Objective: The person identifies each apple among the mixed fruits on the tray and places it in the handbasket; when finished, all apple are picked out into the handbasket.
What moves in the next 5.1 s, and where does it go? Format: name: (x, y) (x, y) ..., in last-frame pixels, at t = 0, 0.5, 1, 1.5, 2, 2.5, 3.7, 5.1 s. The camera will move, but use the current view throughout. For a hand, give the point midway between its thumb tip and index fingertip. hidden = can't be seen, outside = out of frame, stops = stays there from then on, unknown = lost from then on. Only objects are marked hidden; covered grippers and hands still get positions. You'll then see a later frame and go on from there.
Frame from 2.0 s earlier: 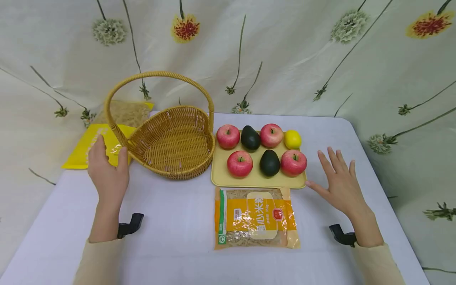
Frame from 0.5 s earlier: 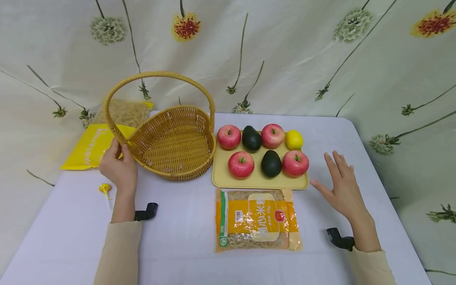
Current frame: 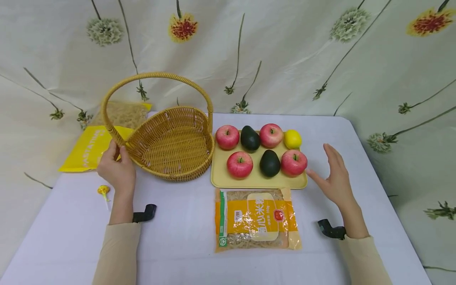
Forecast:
red apple: (294, 163) (294, 163) (294, 163) (294, 163) (294, 163) (294, 163) (282, 153) (183, 140)
right hand: (306, 159) (300, 156) (295, 158) (289, 160) (287, 161) (288, 162) (276, 153) (176, 138)

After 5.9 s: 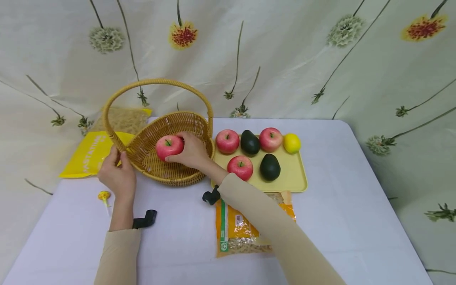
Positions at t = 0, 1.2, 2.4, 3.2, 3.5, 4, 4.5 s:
red apple: (170, 148) (171, 156) stops
right hand: (162, 147) (164, 155) (169, 159) (202, 171) (222, 166) (238, 161) (237, 161)

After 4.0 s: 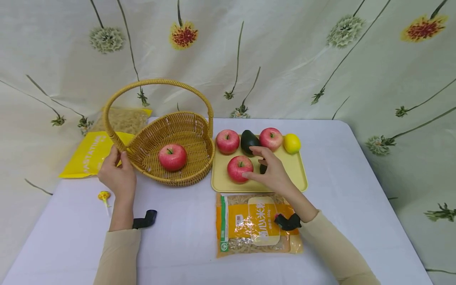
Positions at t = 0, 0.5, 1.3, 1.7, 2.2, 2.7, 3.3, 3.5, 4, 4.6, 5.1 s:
red apple: (240, 169) (240, 169) (240, 169) (240, 169) (240, 169) (240, 169) (240, 163) (236, 159) (209, 152) (190, 154) (185, 158)
right hand: (238, 161) (237, 161) (233, 163) (232, 164) (231, 166) (231, 166) (231, 161) (229, 157) (201, 149) (182, 152) (176, 156)

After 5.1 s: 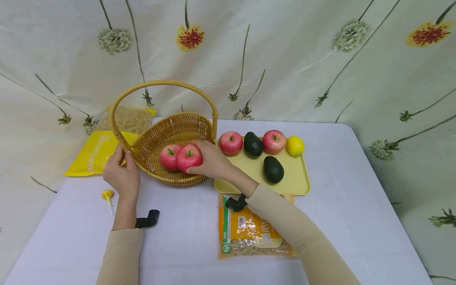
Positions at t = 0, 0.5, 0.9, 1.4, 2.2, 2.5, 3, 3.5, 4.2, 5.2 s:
red apple: (189, 158) (180, 159) (172, 160) (170, 162) (170, 165) (172, 163) (180, 154) (187, 143) stops
right hand: (180, 156) (172, 158) (164, 158) (161, 159) (161, 163) (164, 160) (171, 152) (179, 140) stops

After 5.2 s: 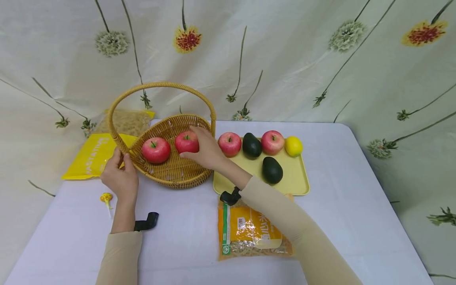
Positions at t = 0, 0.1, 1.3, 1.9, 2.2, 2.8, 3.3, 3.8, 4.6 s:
right hand: (177, 140) (179, 143) (228, 145) (255, 137) (270, 131) (276, 129) (273, 132) (270, 135) (266, 138)

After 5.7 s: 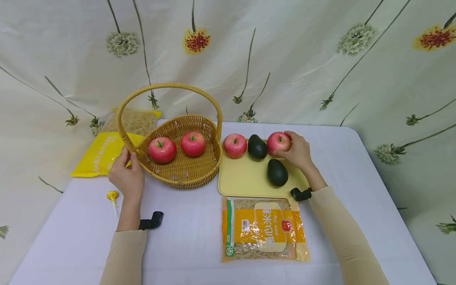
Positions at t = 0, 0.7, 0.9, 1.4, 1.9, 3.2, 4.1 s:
red apple: (279, 144) (282, 144) (279, 146) (249, 152) (197, 157) (173, 167) (174, 168)
right hand: (270, 142) (274, 142) (271, 144) (239, 151) (188, 154) (166, 164) (175, 159)

